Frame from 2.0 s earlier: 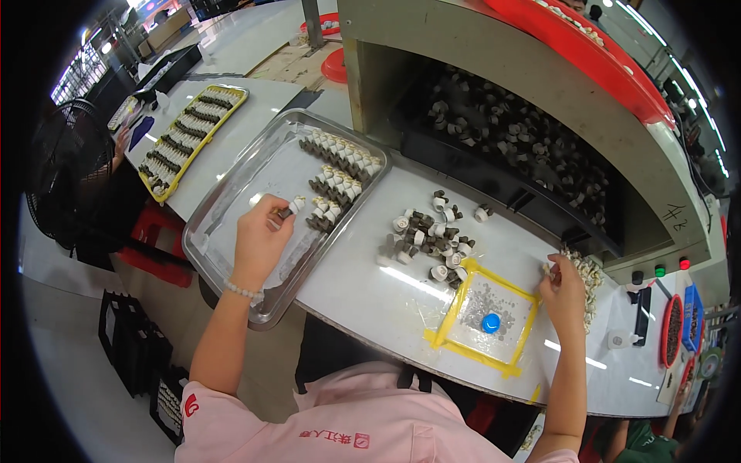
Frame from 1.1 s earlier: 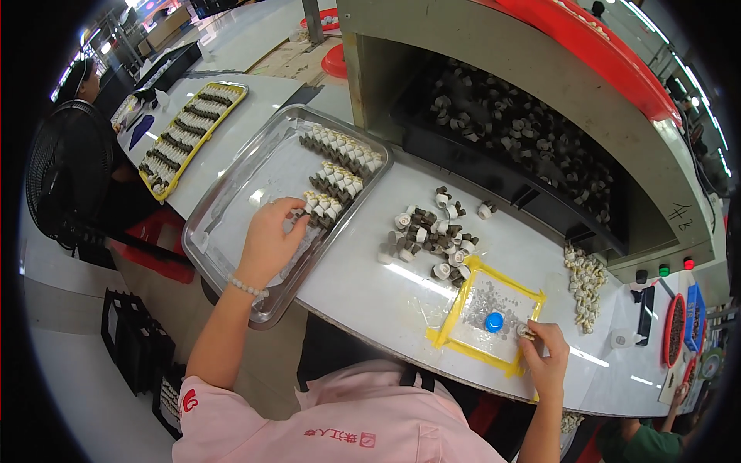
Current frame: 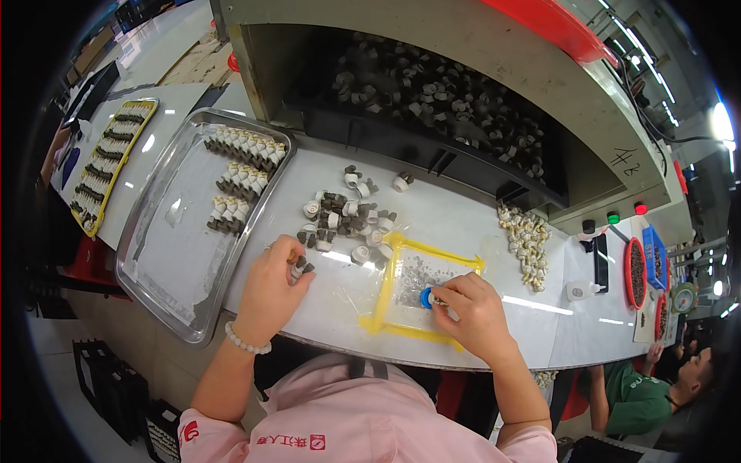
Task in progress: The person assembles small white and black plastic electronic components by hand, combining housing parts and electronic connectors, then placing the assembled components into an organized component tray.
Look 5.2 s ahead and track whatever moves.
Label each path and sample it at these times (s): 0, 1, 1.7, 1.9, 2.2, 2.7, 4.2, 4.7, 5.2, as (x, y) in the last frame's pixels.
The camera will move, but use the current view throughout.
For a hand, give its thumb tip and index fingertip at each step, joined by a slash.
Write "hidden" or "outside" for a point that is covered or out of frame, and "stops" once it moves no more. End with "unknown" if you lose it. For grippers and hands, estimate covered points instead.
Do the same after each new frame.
white housing with dark prongs: (299, 269) (401, 314) (373, 310) (207, 197) (205, 170) (220, 175) (215, 177) stops
small white and gold connector: (435, 299) (418, 316) (392, 310) (224, 188) (216, 163) (228, 166) hidden hidden hidden
assembled white and dark component with gold tips: hidden hidden hidden hidden hidden hidden (236, 208) (250, 243) (305, 301)
left hand: (309, 277)/(300, 263) (389, 316)/(397, 302) (362, 319)/(363, 297) (220, 212)/(211, 194) (213, 179)/(205, 168) (216, 181)/(217, 171) (234, 235)/(229, 222) (234, 266)/(231, 260) (272, 317)/(271, 309)
right hand: (442, 307)/(439, 294) (424, 325)/(420, 306) (437, 328)/(435, 301) (462, 315)/(465, 289) (465, 315)/(467, 292) (466, 313)/(466, 290) (425, 300)/(424, 277) (373, 302)/(369, 271) (311, 321)/(305, 289)

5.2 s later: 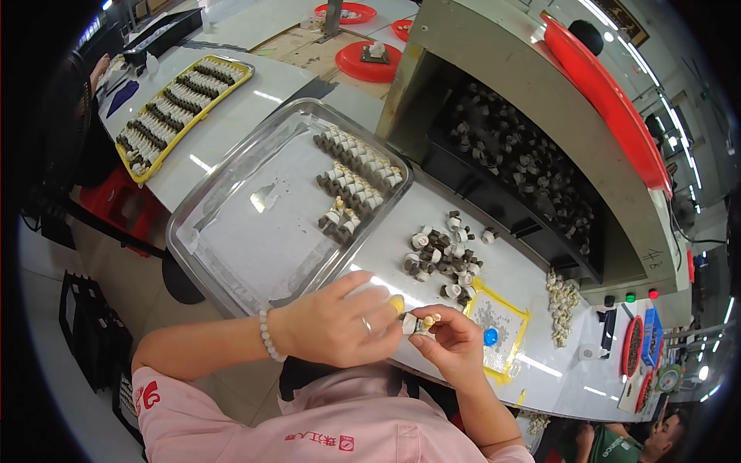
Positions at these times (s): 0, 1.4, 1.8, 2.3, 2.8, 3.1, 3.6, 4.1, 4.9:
assembled white and dark component with gold tips: (416, 324) (429, 350) stops
left hand: (381, 333)/(388, 327) (415, 355)/(421, 340) (417, 357)/(424, 342) (417, 353)/(424, 340) (419, 354)/(425, 340) (417, 357)/(426, 342) stops
right hand: (409, 341)/(413, 313) (431, 364)/(429, 340) stops

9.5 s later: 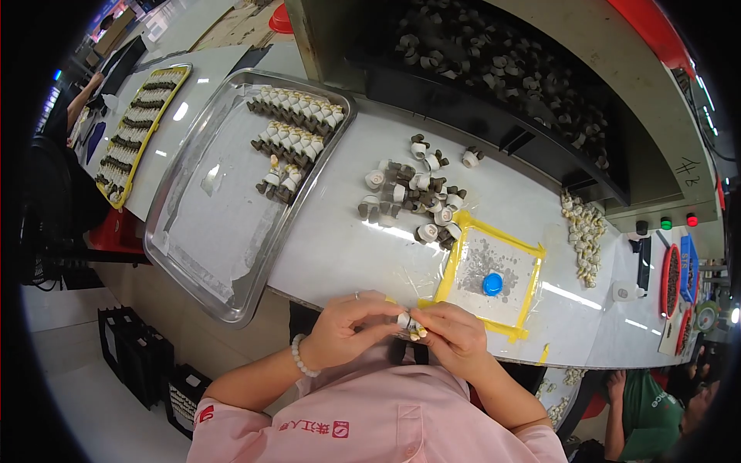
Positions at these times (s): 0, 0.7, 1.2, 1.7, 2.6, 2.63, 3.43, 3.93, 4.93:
assembled white and dark component with gold tips: (409, 323) (409, 320) (407, 315) (409, 310) (410, 308) (409, 307) (265, 219) (257, 173) (263, 181)
left hand: (392, 330)/(399, 311) (391, 330)/(399, 310) (393, 329)/(397, 305) (390, 323)/(392, 302) (393, 322)/(393, 300) (396, 322)/(396, 301) (280, 242)/(270, 218) (261, 186)/(252, 172) (273, 197)/(261, 177)
right hand: (419, 332)/(412, 311) (419, 330)/(412, 305) (418, 331)/(418, 302) (419, 323)/(418, 299) (416, 322)/(415, 302) (417, 322)/(417, 302) (399, 317)/(391, 289) (409, 321)/(402, 303) (405, 326)/(399, 309)

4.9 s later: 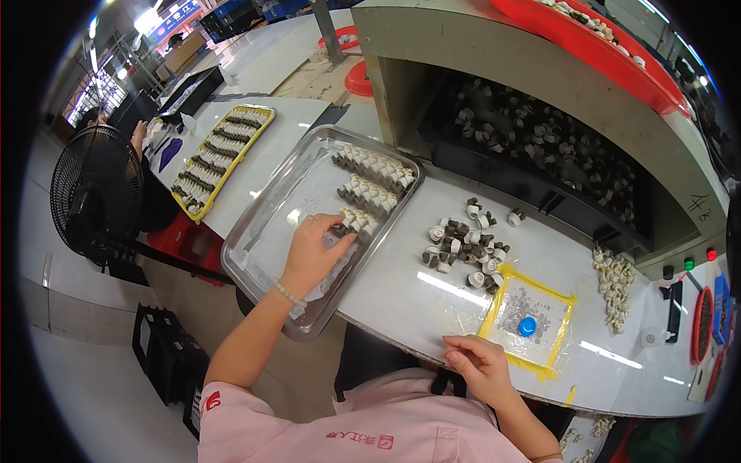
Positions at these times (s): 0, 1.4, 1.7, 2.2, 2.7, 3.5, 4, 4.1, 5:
white housing with dark prongs: hidden (435, 298) (475, 332) (489, 337) (489, 341) (493, 344) stops
small white and gold connector: hidden (586, 324) (549, 330) (549, 339) (555, 331) (527, 327) (533, 329) (532, 333) (505, 347)
left hand: (350, 239)/(341, 220) (441, 311)/(444, 288) (468, 344)/(477, 320) (482, 342)/(487, 328) (480, 347)/(487, 332) (484, 350)/(491, 334) (486, 349)/(494, 335) (487, 348)/(495, 335) (483, 351)/(490, 341)
right hand: (449, 357)/(446, 343) (581, 332)/(587, 315) (546, 339)/(551, 327) (543, 347)/(555, 338) (551, 342)/(558, 326) (527, 340)/(531, 324) (531, 340)/(536, 321) (529, 344)/(534, 323) (501, 359)/(504, 337)

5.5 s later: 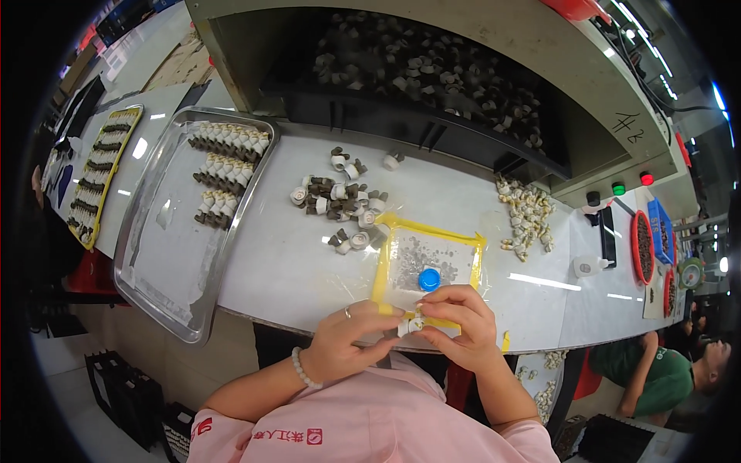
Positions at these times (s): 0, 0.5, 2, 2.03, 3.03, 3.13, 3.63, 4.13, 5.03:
white housing with dark prongs: (399, 329) (398, 328) (389, 321) (389, 321) (387, 321) (388, 320) (392, 308) (388, 317) (372, 317)
small white and gold connector: (416, 323) (413, 327) (405, 324) (405, 325) (403, 323) (404, 323) (398, 326) (389, 335) (372, 331)
small white glue bottle: (587, 266) (587, 266) (587, 266) (587, 266) (587, 266) (587, 266) (587, 266) (587, 266) (596, 211)
left hand: (390, 340)/(395, 317) (389, 341)/(391, 338) (386, 330)/(390, 308) (385, 330)/(389, 310) (402, 342)/(397, 304) (401, 341)/(396, 299) (401, 341)/(383, 296) (393, 337)/(388, 297) (382, 330)/(372, 301)
right hand: (418, 329)/(419, 309) (411, 337)/(416, 330) (402, 336)/(405, 311) (402, 336)/(404, 313) (399, 334)/(402, 312) (399, 334)/(404, 311) (398, 331)/(406, 318) (406, 334)/(398, 324) (582, 204)/(593, 204)

